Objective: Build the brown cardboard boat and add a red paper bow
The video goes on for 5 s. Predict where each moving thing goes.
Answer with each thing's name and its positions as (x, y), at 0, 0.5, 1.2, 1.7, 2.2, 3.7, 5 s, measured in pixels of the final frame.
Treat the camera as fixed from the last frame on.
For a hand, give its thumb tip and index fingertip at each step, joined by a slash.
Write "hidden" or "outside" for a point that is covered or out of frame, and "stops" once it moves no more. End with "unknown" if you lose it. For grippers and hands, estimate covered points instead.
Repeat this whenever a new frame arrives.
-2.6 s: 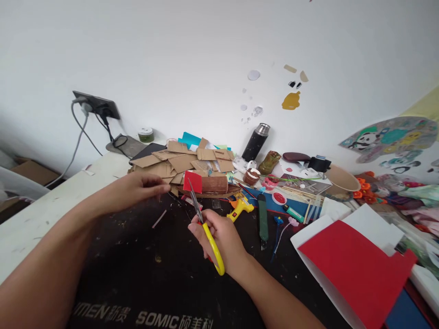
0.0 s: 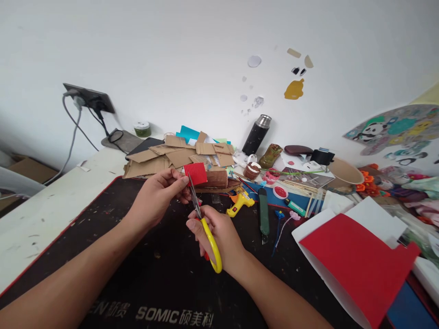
left hand: (196, 178)/(183, 184) (196, 179)/(184, 183) (195, 179)/(185, 183) (196, 180)/(185, 182) (197, 180)/(185, 183) (190, 174)/(178, 177) (188, 174)/(176, 177)
right hand: (183, 221)/(189, 223) (184, 220)/(190, 224) (184, 221)/(192, 225) (185, 220)/(193, 224) (185, 221)/(195, 225) (183, 223)/(191, 225) (173, 234)/(185, 225)

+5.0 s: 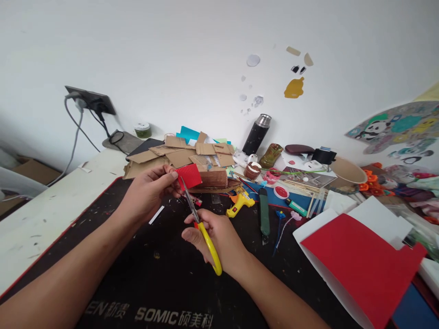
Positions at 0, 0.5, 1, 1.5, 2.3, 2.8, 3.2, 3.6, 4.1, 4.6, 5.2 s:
scissors with yellow and red handles: (200, 227) (196, 230) (197, 233) (201, 231) (203, 229) (204, 228) (204, 228) (204, 227) (205, 227) (204, 227) (184, 246)
red corrugated paper square with white back: (190, 176) (189, 176) (189, 178) (196, 183) (200, 186) (200, 186) (199, 186) (199, 186) (198, 187) (190, 198) (180, 213)
narrow red paper strip with white back: hidden hidden hidden hidden hidden hidden hidden hidden hidden (186, 192) (166, 170)
left hand: (187, 174)/(175, 178) (186, 174)/(174, 177) (186, 175)/(174, 177) (191, 181)/(179, 183) (195, 184)/(182, 186) (196, 183)/(183, 186) (198, 185)/(184, 185) (198, 185)/(184, 186) (197, 185)/(184, 186) (194, 184)/(181, 186) (174, 167)/(160, 170)
right hand: (171, 235)/(185, 226) (165, 253)/(184, 231) (164, 261)/(180, 230) (175, 231)/(185, 233) (178, 226)/(188, 232) (179, 223)/(189, 231) (179, 221)/(190, 232) (179, 221)/(189, 230) (179, 223)/(191, 231) (181, 225)/(192, 234) (163, 264)/(182, 248)

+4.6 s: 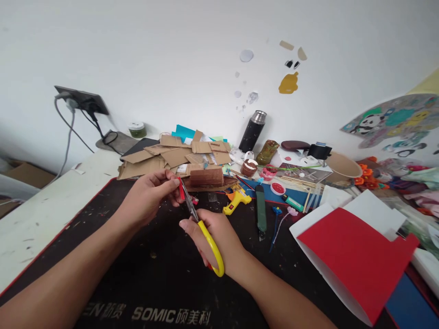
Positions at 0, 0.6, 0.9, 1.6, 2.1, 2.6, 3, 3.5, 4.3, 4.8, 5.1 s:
scissors with yellow and red handles: (200, 225) (181, 245) (169, 257) stops
red corrugated paper square with white back: (184, 197) (174, 212) (174, 212) (174, 212) (174, 212) (174, 212) hidden hidden (181, 212) (169, 205) (133, 186)
narrow red paper strip with white back: (180, 191) (160, 169) (165, 175) (186, 190) (193, 198) (189, 199) (197, 205) (197, 203) (197, 201) (196, 203) (193, 207)
left hand: (189, 182)/(175, 185) (168, 166)/(154, 169) (172, 170)/(161, 174) (193, 187)/(183, 193) (200, 194)/(191, 199) (201, 195)/(192, 207) (203, 211)/(195, 219) (200, 208)/(194, 211) (177, 215)/(177, 216) (170, 205)/(169, 205) (137, 185)/(134, 185)
right hand: (176, 224)/(188, 233) (159, 263)/(179, 247) (168, 271)/(176, 256) (183, 199)/(189, 204) (191, 205)/(194, 210) (199, 195)/(200, 203) (197, 199)/(200, 205) (199, 194)/(203, 204) (205, 189)/(209, 201) (203, 192)/(208, 203) (199, 195)/(204, 205)

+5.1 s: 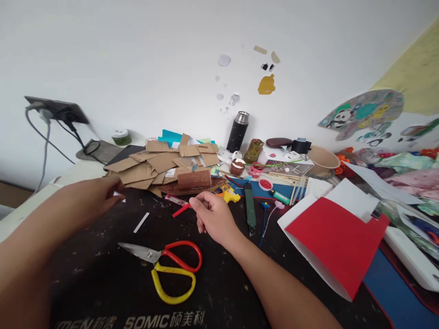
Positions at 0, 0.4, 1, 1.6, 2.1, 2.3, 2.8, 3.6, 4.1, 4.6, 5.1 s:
red corrugated paper square with white back: (119, 196) (101, 195) stops
narrow red paper strip with white back: (182, 210) (189, 202) (196, 193) (197, 190) (202, 190) (201, 191) (202, 190) (184, 207) (182, 210) (182, 210) (191, 200)
brown cardboard boat: (194, 182) (194, 182) (194, 182) (194, 182) (194, 182) (194, 182) (193, 182) (193, 182) (189, 173) (191, 173) (197, 177)
left hand: (123, 194)/(121, 194) (177, 188)/(175, 164) (193, 196)/(197, 193) (188, 194)/(192, 194) (194, 200)/(198, 195) (183, 187)/(182, 169) (184, 192)/(185, 170) (186, 193)/(181, 170) (187, 187)/(177, 175) (189, 188)/(181, 175) (196, 193)/(188, 175)
right hand: (187, 197)/(193, 208) (194, 190)/(200, 202) (202, 183)/(206, 195) (198, 187)/(202, 197) (198, 188)/(204, 197) (202, 186)/(206, 195) (204, 184)/(208, 193) (186, 202)/(188, 210) (183, 206)/(185, 213) (183, 206)/(185, 213) (191, 194)/(195, 203)

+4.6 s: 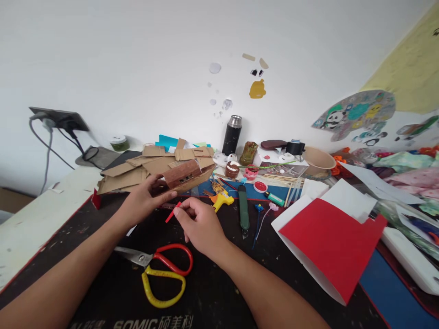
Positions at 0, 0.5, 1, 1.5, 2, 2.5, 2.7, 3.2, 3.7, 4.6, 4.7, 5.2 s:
narrow red paper strip with white back: (173, 213) (181, 202) (182, 201) (178, 207) (175, 209) (173, 212) (172, 215) (168, 218) (167, 220) (167, 221) stops
brown cardboard boat: (183, 176) (189, 180) (189, 182) (186, 185) (183, 182) (188, 185) (189, 182) (189, 178) (191, 181) stops
left hand: (180, 191)/(174, 178) (186, 196)/(181, 178) (185, 199)/(179, 178) (180, 202)/(179, 179) (177, 195)/(170, 177) (174, 190)/(172, 178) (174, 186)/(173, 175) (174, 182)/(175, 179) (176, 184)/(178, 186) (178, 188)/(178, 180) (178, 188)/(178, 179) (178, 187)/(177, 188)
right hand: (174, 209)/(176, 216) (181, 197)/(186, 206) (185, 196)/(188, 204) (178, 202)/(181, 210) (176, 206)/(177, 213) (175, 208)/(178, 216) (173, 211)/(177, 219) (173, 214)/(176, 222) (171, 218)/(172, 223) (168, 221)/(170, 223) (168, 222)/(169, 224) (166, 223)/(167, 226)

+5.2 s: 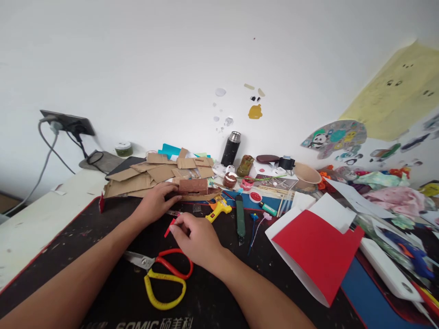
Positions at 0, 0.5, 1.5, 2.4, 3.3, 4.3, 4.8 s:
narrow red paper strip with white back: (170, 228) (165, 244) stops
brown cardboard boat: (193, 189) (192, 190) (190, 191) (184, 211) (195, 195) (202, 194) (193, 192)
left hand: (181, 194)/(179, 195) (179, 192)/(176, 196) (175, 191)/(171, 196) (168, 192)/(170, 198) (189, 205)/(185, 184) (196, 213)/(191, 190) (183, 203)/(186, 189)
right hand: (170, 227)/(170, 231) (164, 241)/(167, 248) (210, 188)/(208, 198) (190, 205)/(187, 204) (197, 193)/(197, 191) (208, 187)/(200, 193) (216, 185)/(202, 193)

